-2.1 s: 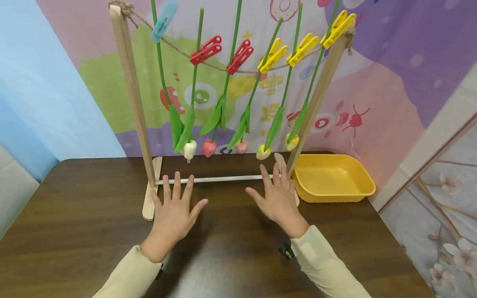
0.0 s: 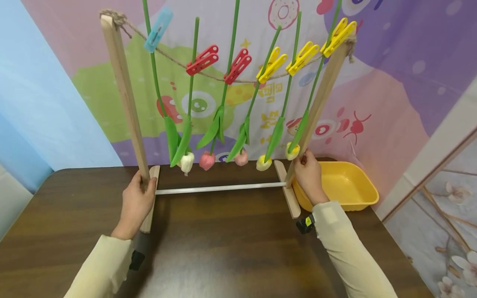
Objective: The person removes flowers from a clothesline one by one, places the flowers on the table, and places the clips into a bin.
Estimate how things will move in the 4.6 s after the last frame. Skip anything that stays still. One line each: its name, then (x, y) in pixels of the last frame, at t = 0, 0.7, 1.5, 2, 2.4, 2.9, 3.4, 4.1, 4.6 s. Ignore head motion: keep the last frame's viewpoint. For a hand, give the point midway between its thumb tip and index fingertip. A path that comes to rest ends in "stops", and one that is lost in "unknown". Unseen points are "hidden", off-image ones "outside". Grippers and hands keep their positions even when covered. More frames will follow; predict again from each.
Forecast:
left hand: (155, 176) (153, 174) (153, 176) (152, 177) (153, 176) (149, 180) (159, 199) (163, 182) (159, 157)
right hand: (291, 153) (293, 154) (293, 155) (293, 155) (293, 155) (297, 162) (273, 179) (239, 174) (220, 159)

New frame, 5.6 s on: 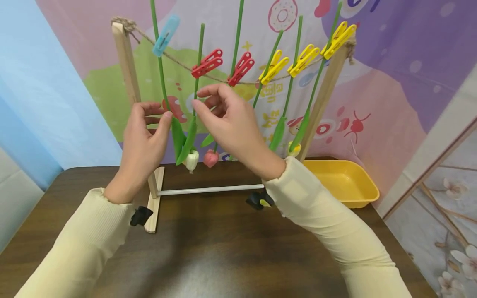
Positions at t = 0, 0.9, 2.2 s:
left hand: (167, 111) (174, 86) (175, 85)
right hand: (195, 103) (155, 41) (170, 8)

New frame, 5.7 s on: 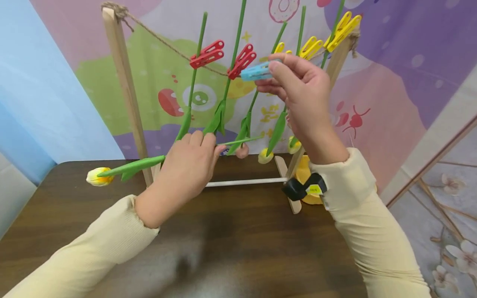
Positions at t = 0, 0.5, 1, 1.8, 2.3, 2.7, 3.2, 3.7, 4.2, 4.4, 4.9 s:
blue clothespin: (258, 73) (292, 115) (309, 139) (320, 159) (318, 166) (316, 169) (311, 169) (305, 171) (303, 174) stops
yellow and white tulip: (168, 158) (173, 172) (194, 177) (196, 182) (200, 180) (203, 183) (204, 184) (206, 186) (208, 187) (209, 190) (208, 193)
left hand: (214, 151) (222, 167) (224, 179) (225, 187) (230, 190) (232, 193) (231, 193) (231, 195) (229, 197) stops
right hand: (264, 67) (294, 109) (308, 134) (319, 154) (316, 161) (315, 165) (309, 164) (304, 168) (300, 172) stops

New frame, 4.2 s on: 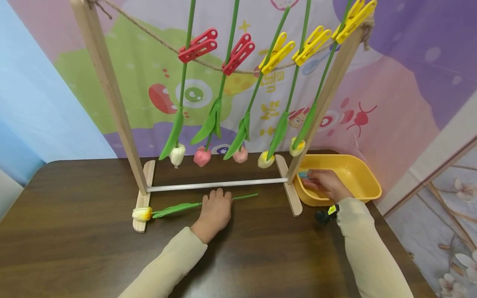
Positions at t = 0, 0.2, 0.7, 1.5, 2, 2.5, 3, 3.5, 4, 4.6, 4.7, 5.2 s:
yellow and white tulip: (197, 205) (198, 207) (197, 211) (195, 214) (193, 224) stops
left hand: (227, 199) (225, 201) (225, 201) (226, 203) (220, 202) (207, 201) (198, 202) (191, 204) (181, 196) (173, 181) (172, 178) (169, 164)
right hand: (301, 172) (301, 174) (301, 176) (300, 176) (301, 173) (298, 176) (284, 181) (269, 182) (258, 176) (253, 166) (252, 164) (245, 148)

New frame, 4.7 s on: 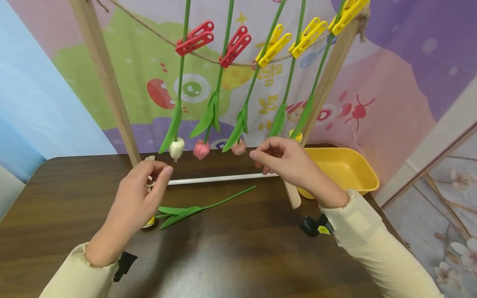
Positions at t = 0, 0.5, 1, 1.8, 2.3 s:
left hand: (171, 172) (168, 157) (164, 136) (165, 103) (176, 88)
right hand: (251, 157) (243, 141) (237, 124) (223, 87) (220, 60)

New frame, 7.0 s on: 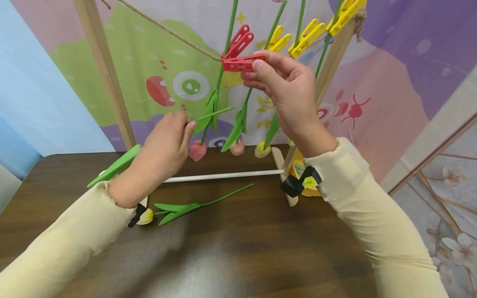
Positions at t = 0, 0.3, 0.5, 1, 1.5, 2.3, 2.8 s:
red clothespin: (243, 64) (253, 75) (257, 80) (264, 101) (269, 114) (278, 135) (287, 149)
white tulip: (160, 141) (159, 151) (159, 158) (161, 169) (165, 180) (171, 199) (175, 208)
left hand: (192, 131) (196, 143) (199, 147) (202, 158) (204, 173) (206, 191) (210, 201)
right hand: (250, 66) (259, 74) (262, 79) (268, 100) (271, 112) (279, 132) (287, 144)

